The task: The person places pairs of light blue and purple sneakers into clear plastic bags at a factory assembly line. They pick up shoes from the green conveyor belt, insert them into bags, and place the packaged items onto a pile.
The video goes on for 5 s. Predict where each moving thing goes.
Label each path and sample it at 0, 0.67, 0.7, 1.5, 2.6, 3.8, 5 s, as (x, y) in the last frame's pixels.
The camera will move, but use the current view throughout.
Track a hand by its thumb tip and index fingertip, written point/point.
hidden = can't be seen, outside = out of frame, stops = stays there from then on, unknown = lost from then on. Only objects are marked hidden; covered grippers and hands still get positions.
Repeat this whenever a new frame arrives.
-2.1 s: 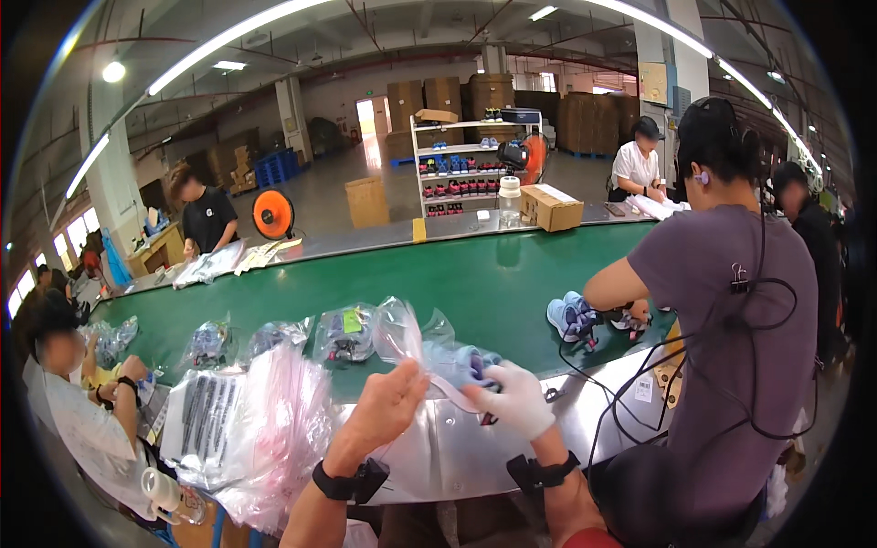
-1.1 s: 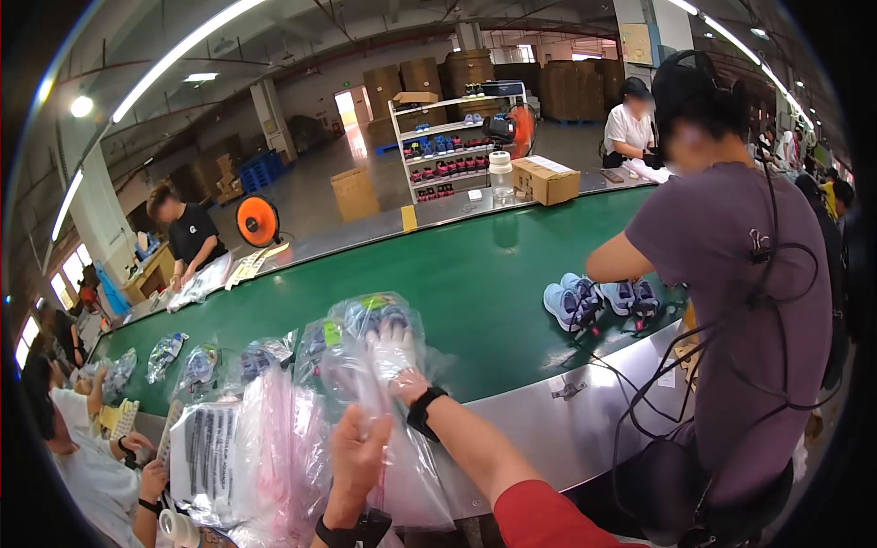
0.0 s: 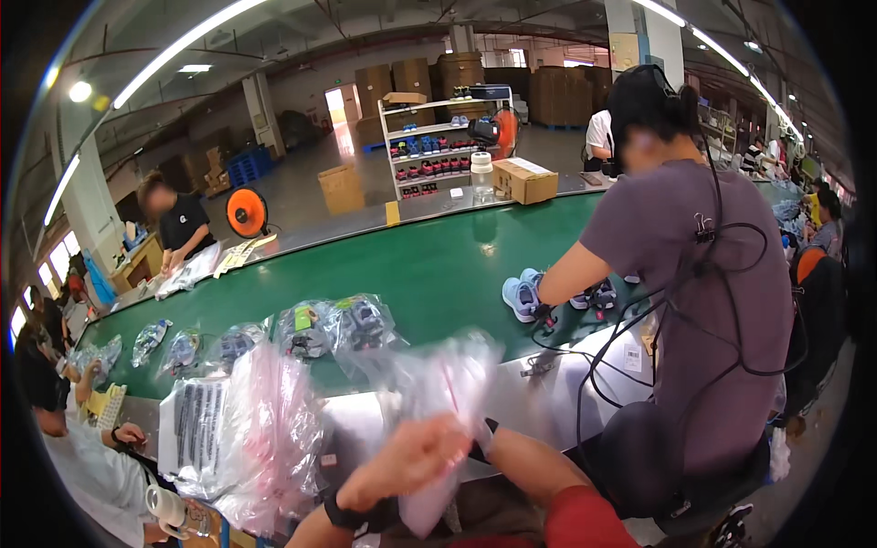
bunch of clear zip bags: (445, 404) (352, 342) (352, 342) (340, 349) (463, 364) (353, 368) (392, 329)
pair of blue and purple sneakers: (525, 295) (504, 284) (507, 286) (476, 293) (373, 375) (349, 307) (349, 307)
pair of blue and purple sneakers: (592, 295) (592, 295) (592, 295) (592, 295) (592, 295) (592, 295) (536, 293)
clear plastic bag: (391, 377) (404, 335) (404, 334) (386, 354) (375, 359) (349, 311) (349, 311)
clear plastic bag: hidden hidden hidden hidden hidden (410, 357) (454, 294)
left hand: (443, 435)/(442, 436) (337, 338)/(347, 347) (336, 339)/(346, 348) (335, 347)/(339, 361) (460, 409)/(452, 412) (344, 355)/(350, 362) (381, 336)/(378, 346)
right hand: (395, 407)/(394, 400) (476, 316)/(486, 304) (489, 315)/(499, 302) (506, 297)/(499, 297) (384, 426)/(382, 428) (462, 356)/(472, 353) (517, 323)/(531, 312)

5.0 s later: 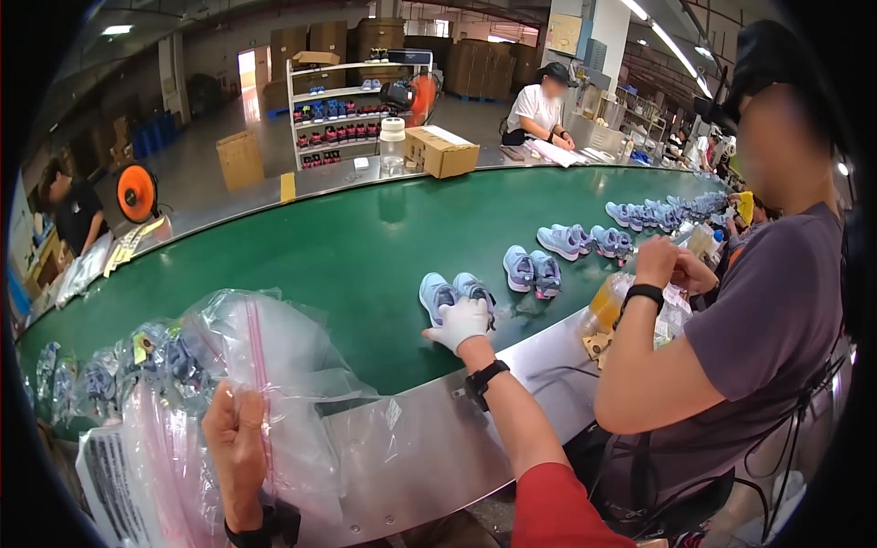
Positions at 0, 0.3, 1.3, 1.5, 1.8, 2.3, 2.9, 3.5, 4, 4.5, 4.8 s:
bunch of clear zip bags: (267, 384) (256, 398) (355, 415) (352, 434) (275, 395) (288, 421) (214, 439) (281, 434) (234, 434) (302, 457) (321, 463)
pair of blue and purple sneakers: (455, 297) (449, 300) (308, 442) (283, 419) (300, 312) (261, 348) stops
clear plastic bag: (336, 404) (325, 421) (294, 454) (279, 429) (307, 323) (273, 346) stops
clear plastic bag: hidden hidden hidden hidden hidden hidden (315, 428) (326, 447) (306, 457) (335, 427) (351, 426)
left hand: (254, 396)/(253, 409) (245, 405)/(248, 414) (381, 476)/(373, 474) (382, 492)/(371, 495) (292, 437)/(293, 443) (288, 439)/(277, 414) (229, 432)/(226, 404) (309, 476)/(304, 463) (235, 446)/(226, 426) (263, 448)/(269, 435) (284, 452)/(295, 437)
right hand: (430, 329)/(447, 314) (432, 320)/(447, 313) (319, 474)/(304, 449) (309, 430)/(300, 404) (285, 339)/(288, 323) (304, 442)/(307, 442) (377, 409)/(384, 399) (310, 428)/(310, 417) (346, 457)/(333, 452) (389, 388)/(385, 388) (397, 387)/(393, 388)

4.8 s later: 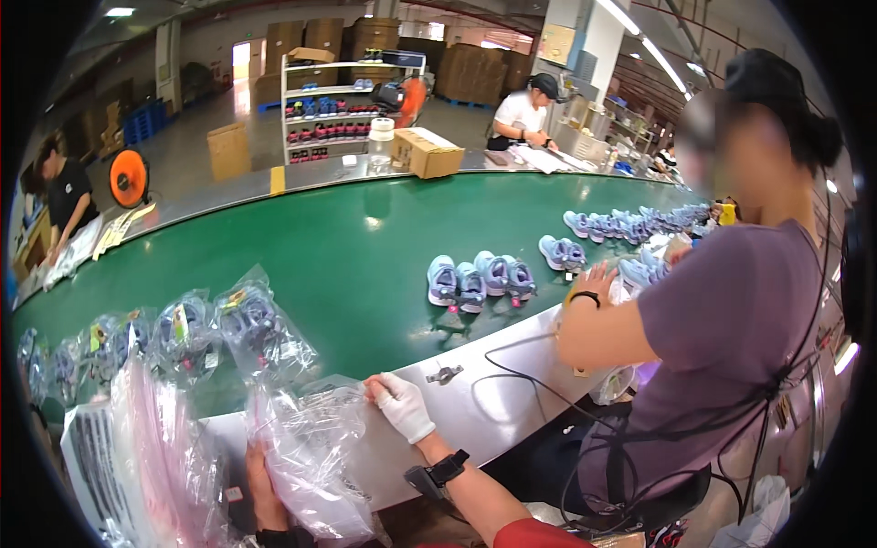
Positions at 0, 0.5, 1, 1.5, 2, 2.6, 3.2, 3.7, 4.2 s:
bunch of clear zip bags: (295, 459) (313, 470) (312, 470) (313, 468) (324, 427) (242, 361) (260, 353) (333, 343) (331, 436)
pair of blue and purple sneakers: (455, 282) (455, 282) (455, 282) (455, 282) (455, 282) (455, 282) (429, 273) (319, 405) (328, 390)
clear plastic bag: (325, 422) (340, 421) (340, 419) (342, 417) (377, 413) (339, 382) (359, 384) (292, 414) (354, 384)
left hand: (258, 446)/(269, 432) (271, 442)/(274, 429) (272, 436)/(275, 423) (274, 439)/(279, 426) (349, 447)/(344, 443) (250, 351)/(248, 351) (280, 342)/(280, 333) (363, 382)/(352, 382) (397, 481)/(398, 477)
right hand: (372, 385)/(367, 385) (382, 375)/(377, 378) (383, 372)/(377, 374) (390, 367)/(384, 373) (342, 420)/(332, 404) (415, 285)/(423, 275) (474, 265)/(448, 268) (354, 464)/(359, 443) (349, 433)/(334, 409)

